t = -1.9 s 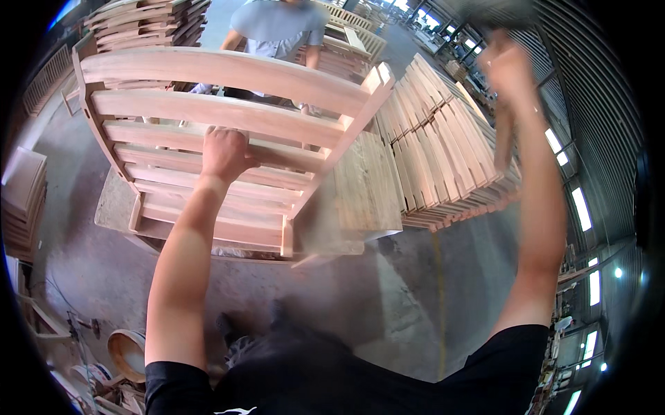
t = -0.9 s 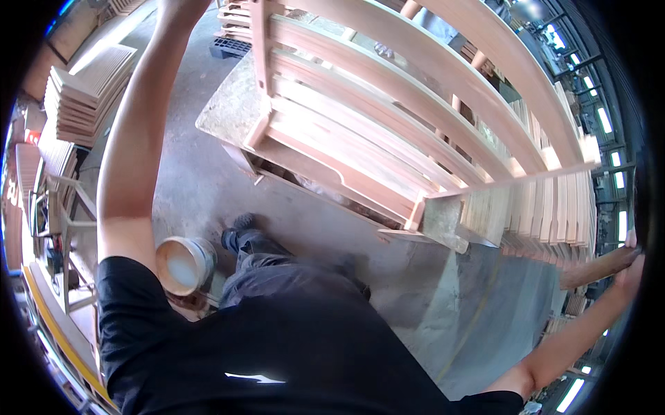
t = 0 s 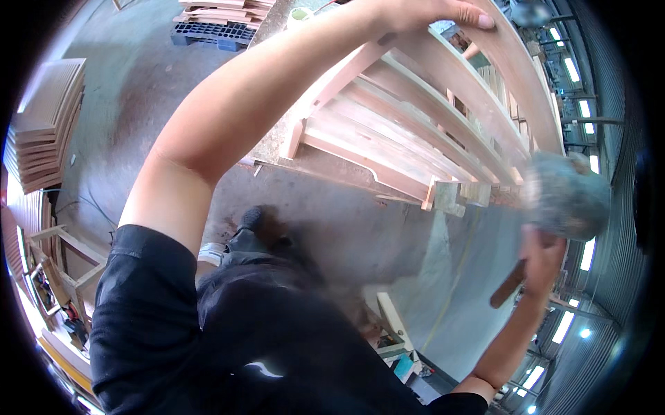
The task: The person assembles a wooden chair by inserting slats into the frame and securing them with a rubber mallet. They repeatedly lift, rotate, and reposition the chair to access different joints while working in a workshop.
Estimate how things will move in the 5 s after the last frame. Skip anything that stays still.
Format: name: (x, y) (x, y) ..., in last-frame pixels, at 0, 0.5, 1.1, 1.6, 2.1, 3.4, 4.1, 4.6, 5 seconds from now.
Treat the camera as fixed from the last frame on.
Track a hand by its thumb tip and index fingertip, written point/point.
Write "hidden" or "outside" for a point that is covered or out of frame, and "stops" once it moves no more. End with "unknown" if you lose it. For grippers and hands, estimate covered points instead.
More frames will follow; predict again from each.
rubber mallet with wooden handle: (556, 218) (335, 196) (278, 173) (268, 136) (261, 133) (252, 126) (269, 143) (422, 252) (292, 178)
slatted wooden chair frame: (426, 119) (409, 128) (352, 118) (348, 107) (349, 104) (349, 100) (363, 98) (410, 110) (415, 106)
left hand: (498, 25)/outside (328, 85)/(332, 70) (361, 44)/(376, 26) (349, 29)/(368, 22) (355, 16)/(366, 17) (361, 17)/(367, 3) (341, 26)/(350, 6) (376, 74)/(386, 33) (373, 78)/(382, 37)
right hand: (532, 223)/(540, 216) (321, 193)/(323, 197) (265, 164)/(264, 166) (258, 124)/(257, 129) (251, 121)/(249, 128) (245, 115)/(238, 122) (258, 133)/(259, 142) (399, 235)/(404, 240) (278, 173)/(280, 178)

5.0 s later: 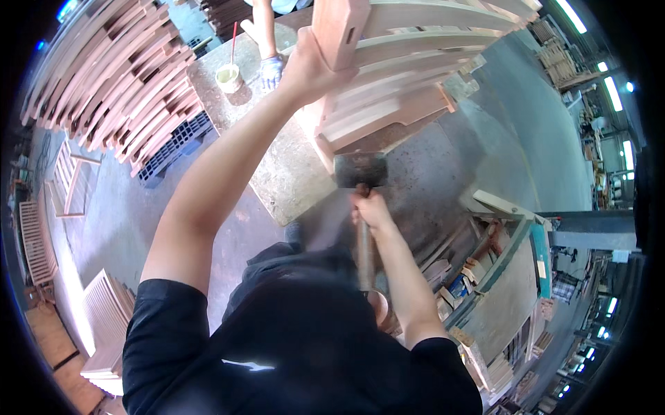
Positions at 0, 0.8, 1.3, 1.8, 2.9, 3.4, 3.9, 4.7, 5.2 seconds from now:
rubber mallet with wooden handle: (362, 187) (322, 166) (320, 164) (326, 182) hidden hidden hidden hidden (388, 197)
slatted wooden chair frame: (400, 62) (401, 83) hidden hidden (404, 39) (396, 43) (392, 67) (406, 64) (399, 88)
left hand: (353, 71)/(319, 34) outside unknown
right hand: (350, 194)/(354, 195) (307, 172)/(310, 178) (306, 174)/(313, 179) (316, 189)/(322, 191) unknown

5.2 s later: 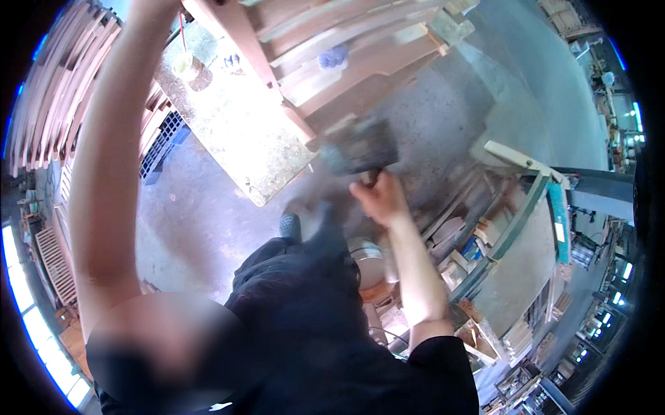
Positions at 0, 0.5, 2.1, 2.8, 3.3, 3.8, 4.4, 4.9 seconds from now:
rubber mallet with wooden handle: (366, 166) (384, 125) hidden hidden hidden hidden hidden hidden
slatted wooden chair frame: (332, 36) outside outside outside outside outside outside (283, 2)
right hand: (359, 182)/(365, 180) (374, 136)/(376, 125) unknown

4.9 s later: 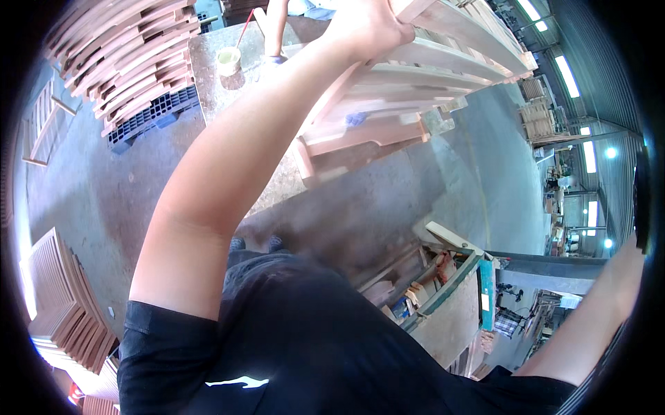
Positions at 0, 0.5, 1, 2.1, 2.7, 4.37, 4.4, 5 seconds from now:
rubber mallet with wooden handle: (573, 50) (573, 35) hidden hidden outside (461, 144) (460, 138) (445, 85)
slatted wooden chair frame: (400, 85) (414, 81) (416, 81) (416, 85) (408, 88) (337, 108) (342, 105) (368, 131)
left hand: (411, 23)/outside (412, 32)/(396, 5) (404, 30)/(383, 5) (407, 28)/(388, 5) (402, 33)/(378, 5) (291, 37)/(256, 12) (323, 29)/outside (511, 36)/(495, 48)
right hand: (605, 103)/(607, 94) (571, 53)/(574, 35) unknown

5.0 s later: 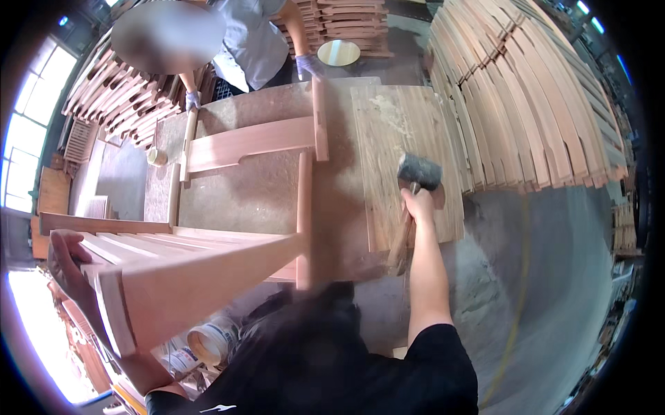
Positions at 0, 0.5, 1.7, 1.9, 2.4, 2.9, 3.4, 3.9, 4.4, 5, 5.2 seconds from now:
slatted wooden chair frame: (182, 254) (190, 284) (231, 184) (231, 184) (231, 184) (231, 184) (231, 184) (231, 184) (231, 184) (231, 184) (189, 197)
wooden leg frame with wide curved panel: (255, 140) (250, 135) hidden hidden hidden hidden (38, 125) (58, 167) (54, 287) (74, 290) (95, 160)
left hand: (56, 235)/(76, 241) (50, 254)/(67, 253) unknown
right hand: (406, 191)/(409, 201) (317, 151)/(334, 144) unknown

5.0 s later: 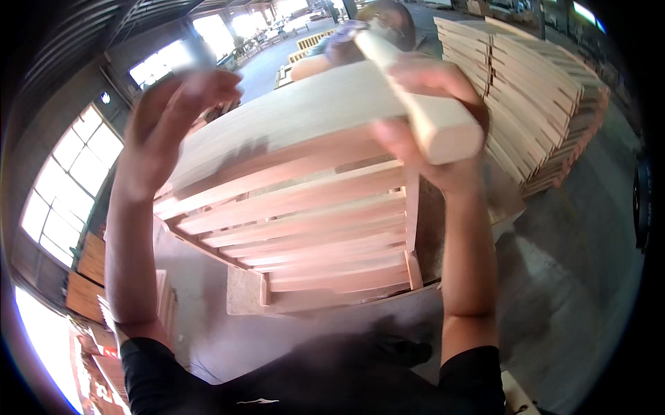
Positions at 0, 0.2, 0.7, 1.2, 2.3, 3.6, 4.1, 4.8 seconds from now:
rubber mallet with wooden handle: (475, 189) (475, 189) (475, 189) (475, 189) (475, 189) (481, 185) (470, 197) outside
slatted wooden chair frame: (312, 223) (368, 216) (359, 198) (362, 193) (356, 200) (367, 219) stops
wooden leg frame with wide curved panel: (301, 119) (314, 109) (292, 81) (294, 75) (267, 74) (328, 114) (313, 132) (291, 131)
left hand: (201, 90)/(224, 91) (320, 77)/(311, 97) (399, 63)/(375, 68) (395, 65)/(378, 65) (379, 60)/(373, 54) (317, 148)/(326, 91) (318, 152)/(305, 111) (310, 158)/(319, 91)
right hand: (379, 125)/(403, 77) (344, 145)/(390, 73) (376, 140)/(379, 118) (376, 141)/(381, 122) (374, 138)/(376, 124) (472, 192)/(476, 188) (463, 195)/(465, 196) (476, 4)/outside

